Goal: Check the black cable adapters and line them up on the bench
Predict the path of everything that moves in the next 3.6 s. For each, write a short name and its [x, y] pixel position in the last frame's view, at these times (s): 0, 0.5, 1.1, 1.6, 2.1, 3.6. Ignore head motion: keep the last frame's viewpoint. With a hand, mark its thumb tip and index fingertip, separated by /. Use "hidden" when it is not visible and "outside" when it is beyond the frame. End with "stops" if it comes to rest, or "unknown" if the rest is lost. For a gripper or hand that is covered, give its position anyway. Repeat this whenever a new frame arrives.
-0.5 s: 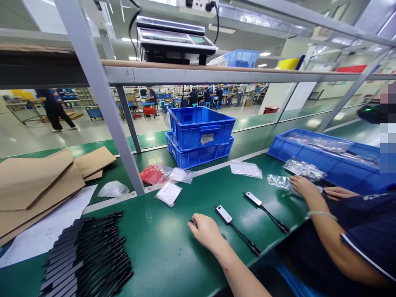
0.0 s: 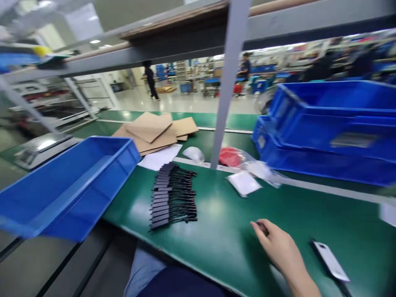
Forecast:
black cable adapter with silver face: [160, 224] [159, 221] [167, 221] [189, 226] stops
small green-handled tool: [263, 229] [203, 221] hidden hidden hidden hidden
right hand: [251, 222]/[253, 228] [177, 220]/[176, 221] [177, 241]/[180, 240] [196, 216]/[201, 224] [197, 216]/[201, 224] [199, 217]/[204, 228]

